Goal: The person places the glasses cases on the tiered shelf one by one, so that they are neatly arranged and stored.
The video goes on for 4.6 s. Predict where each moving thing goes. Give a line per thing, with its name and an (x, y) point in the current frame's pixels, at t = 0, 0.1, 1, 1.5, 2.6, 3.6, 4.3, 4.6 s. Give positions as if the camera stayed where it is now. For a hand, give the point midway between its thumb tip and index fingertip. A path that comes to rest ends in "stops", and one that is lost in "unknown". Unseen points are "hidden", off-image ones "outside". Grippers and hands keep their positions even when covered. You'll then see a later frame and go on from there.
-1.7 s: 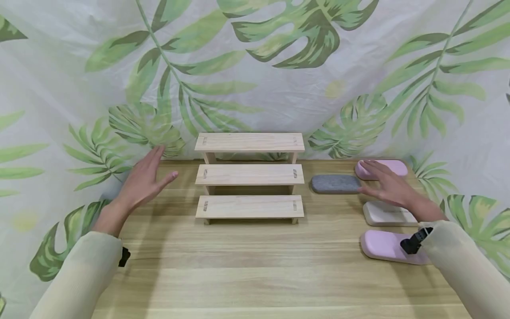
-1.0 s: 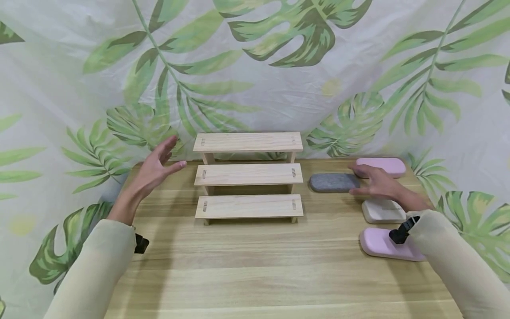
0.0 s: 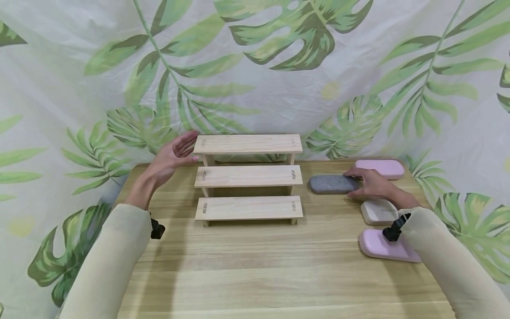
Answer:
gray glasses case: (335, 183) (335, 183) (334, 184) (338, 184) (347, 160) (334, 143) (322, 141) (316, 139)
right hand: (334, 184) (335, 184) (332, 184) (336, 184) (348, 162) (335, 146) (324, 143) (318, 141)

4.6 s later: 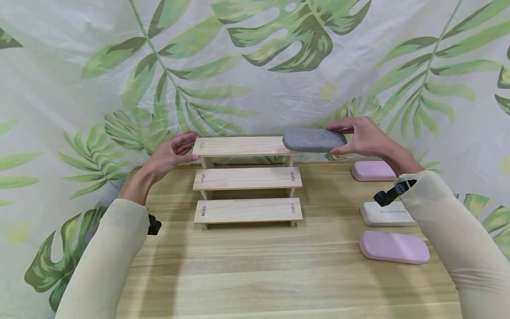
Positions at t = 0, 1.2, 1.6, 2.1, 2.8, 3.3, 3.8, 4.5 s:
gray glasses case: (315, 140) (289, 137) (284, 136) (276, 134) (266, 135) (255, 136) (247, 136) (246, 141)
right hand: (317, 142) (294, 138) (287, 137) (278, 135) (269, 136) (258, 136) (250, 137) (249, 140)

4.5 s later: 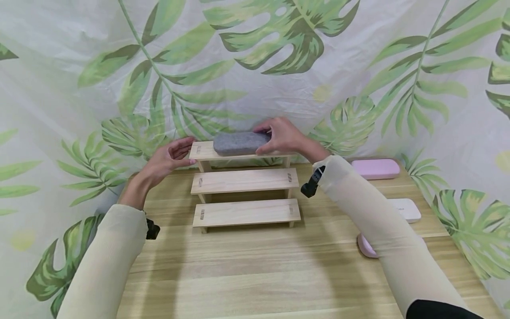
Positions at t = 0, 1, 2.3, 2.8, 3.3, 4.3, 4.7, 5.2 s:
pink glasses case: (371, 246) (371, 246) (371, 246) (371, 246) (371, 246) (371, 246) (371, 246) (381, 241)
right hand: (245, 142) (256, 138) (313, 150) (331, 165) (347, 185) (379, 223) (388, 234) (393, 242)

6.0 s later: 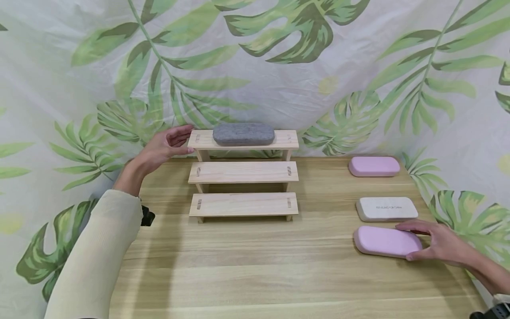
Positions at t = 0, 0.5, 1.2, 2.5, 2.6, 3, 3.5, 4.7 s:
pink glasses case: (388, 242) (388, 242) (388, 243) (385, 240) (384, 239) (376, 230) (363, 218) (332, 189)
right hand: (387, 242) (384, 242) (381, 243) (379, 240) (378, 238) (369, 230) (357, 217) (329, 190)

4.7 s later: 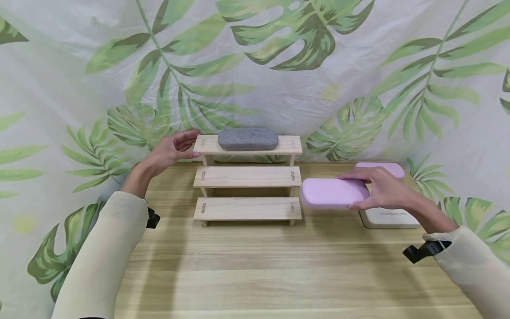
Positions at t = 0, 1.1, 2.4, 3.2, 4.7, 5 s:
pink glasses case: (335, 193) (301, 177) (259, 170) (234, 174) (222, 176) (220, 175)
right hand: (332, 194) (299, 177) (259, 171) (236, 173) (224, 172) (222, 172)

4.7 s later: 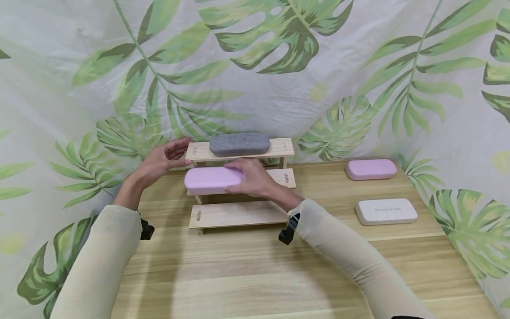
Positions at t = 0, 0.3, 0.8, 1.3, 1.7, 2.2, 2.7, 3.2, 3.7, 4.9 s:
right hand: (216, 177) (215, 177) (211, 177) (209, 177) (209, 176) (219, 176) (235, 178) (256, 178) (290, 170) (352, 163)

